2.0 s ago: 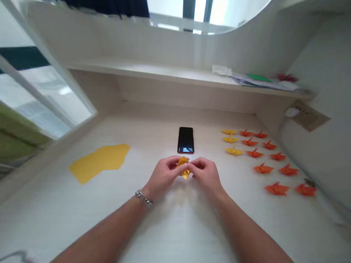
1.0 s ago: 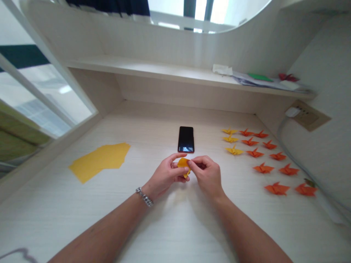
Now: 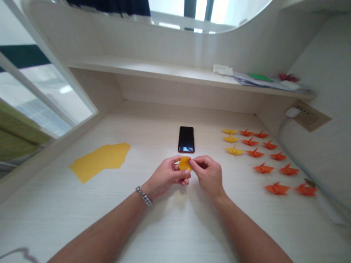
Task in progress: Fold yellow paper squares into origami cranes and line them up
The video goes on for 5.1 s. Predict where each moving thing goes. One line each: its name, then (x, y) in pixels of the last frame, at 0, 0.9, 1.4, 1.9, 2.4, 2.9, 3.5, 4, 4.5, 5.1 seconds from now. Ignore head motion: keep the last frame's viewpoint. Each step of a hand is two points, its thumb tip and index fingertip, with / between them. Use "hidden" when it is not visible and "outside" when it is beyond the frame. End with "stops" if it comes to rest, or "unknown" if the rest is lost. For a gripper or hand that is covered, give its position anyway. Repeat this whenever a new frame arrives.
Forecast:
yellow origami crane: (185, 164) (184, 165) (183, 165) (187, 167) (190, 165) (191, 168) (187, 167) (186, 169) (187, 172) (187, 177)
left hand: (193, 175)/(193, 161) (192, 175)/(194, 160) (189, 171)/(190, 160) (188, 167)/(189, 160) (184, 160)/(187, 159) (188, 166)/(191, 162) (187, 163)/(187, 164) (189, 164)/(187, 166) (191, 165)/(189, 169) (194, 171)/(191, 175)
right hand: (193, 161)/(192, 163) (191, 162)/(190, 164) (187, 165)/(187, 162) (189, 163)/(189, 163) (191, 162)/(191, 162) (189, 166)/(192, 165) (189, 164)/(184, 164) (187, 166)/(181, 166) (190, 164)/(187, 160) (191, 163)/(189, 164)

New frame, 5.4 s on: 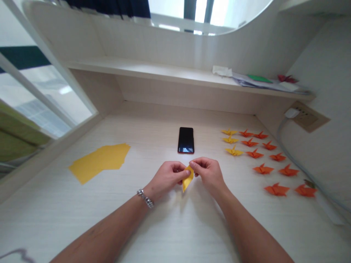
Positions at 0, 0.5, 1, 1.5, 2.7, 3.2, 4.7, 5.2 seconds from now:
yellow origami crane: (188, 178) (188, 176) (188, 176) (186, 168) (190, 162) (191, 161) (193, 161) (185, 166)
left hand: (194, 173)/(191, 176) (192, 172)/(190, 176) (194, 174)/(191, 176) (188, 162)/(189, 164) (192, 168)/(188, 158) (195, 171)/(190, 160) (197, 181)/(192, 179) (185, 165)/(184, 163)
right hand: (191, 164)/(189, 165) (194, 159)/(190, 161) (191, 163)/(190, 165) (186, 167)/(186, 163) (191, 161)/(190, 161) (193, 159)/(192, 160) (195, 157)/(195, 157) (187, 166)/(186, 163)

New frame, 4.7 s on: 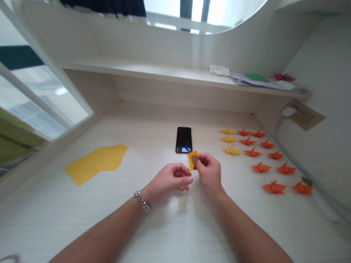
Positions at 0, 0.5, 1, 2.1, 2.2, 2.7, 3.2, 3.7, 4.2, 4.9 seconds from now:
yellow origami crane: (191, 161) (183, 166) (185, 172) (186, 166) (185, 169) (186, 166) (184, 168) (184, 163) (180, 157) (180, 157)
left hand: (195, 180)/(191, 179) (183, 165)/(182, 163) (183, 167)/(184, 165) (183, 163)/(183, 168) (184, 164)/(182, 169) (183, 161)/(182, 161) (184, 162)/(182, 167) (187, 165)/(182, 168) (183, 164)/(182, 162) (184, 164)/(182, 162)
right hand: (193, 157)/(193, 157) (185, 166)/(184, 163) (188, 166)/(186, 165) (188, 163)/(188, 164) (186, 165)/(187, 166) (188, 161)/(187, 164) (185, 163)/(185, 166) (188, 161)/(186, 161) (182, 169)/(183, 162) (185, 163)/(182, 161)

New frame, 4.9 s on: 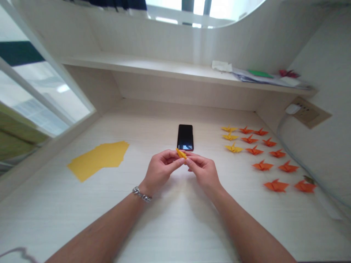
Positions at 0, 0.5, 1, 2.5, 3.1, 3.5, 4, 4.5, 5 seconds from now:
yellow origami crane: (182, 154) (182, 155) (184, 157) (187, 168) (188, 171) (187, 171) (187, 171) (186, 171) (185, 173)
right hand: (186, 160)/(183, 158) (188, 161)/(185, 159) (191, 160)/(188, 157) (187, 162)/(188, 159) (187, 163)/(187, 159) (187, 163)/(187, 162) (188, 162)/(187, 164) (189, 159)/(186, 164) (184, 167)/(185, 168)

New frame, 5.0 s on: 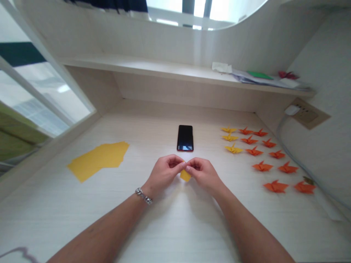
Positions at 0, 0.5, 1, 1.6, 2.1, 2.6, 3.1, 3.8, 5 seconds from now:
yellow origami crane: (185, 174) (183, 170) (182, 166) (181, 163) (184, 157) (185, 157) (185, 158) (182, 165) (185, 162)
left hand: (189, 164)/(186, 166) (186, 161)/(184, 163) (183, 158)/(181, 159) (184, 159)/(184, 161) (186, 163)/(183, 153) (186, 163)/(183, 153) (186, 166)/(186, 163) (186, 161)/(180, 153) (184, 162)/(185, 152)
right hand: (184, 167)/(185, 169) (182, 168)/(184, 171) (180, 172)/(182, 169) (183, 165)/(184, 168) (188, 161)/(187, 152) (188, 161)/(188, 151) (191, 163)/(188, 161) (185, 164)/(187, 162) (189, 165)/(189, 160)

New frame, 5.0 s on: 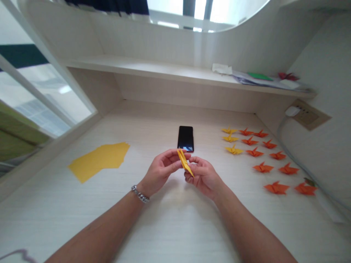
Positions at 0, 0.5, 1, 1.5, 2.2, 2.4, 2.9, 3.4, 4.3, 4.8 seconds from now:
left hand: (184, 163)/(185, 153) (185, 162)/(184, 151) (186, 164)/(184, 155) (184, 165)/(185, 164) (188, 165)/(186, 164) (186, 161)/(183, 164) (187, 164)/(184, 161) (184, 160)/(187, 156) (185, 163)/(183, 157) (184, 163)/(184, 158)
right hand: (189, 166)/(189, 161) (188, 162)/(189, 157) (189, 161)/(191, 154) (188, 164)/(192, 162) (184, 167)/(189, 161) (183, 168)/(188, 161) (187, 164)/(192, 158) (190, 161)/(190, 160) (190, 162)/(188, 156) (189, 163)/(187, 159)

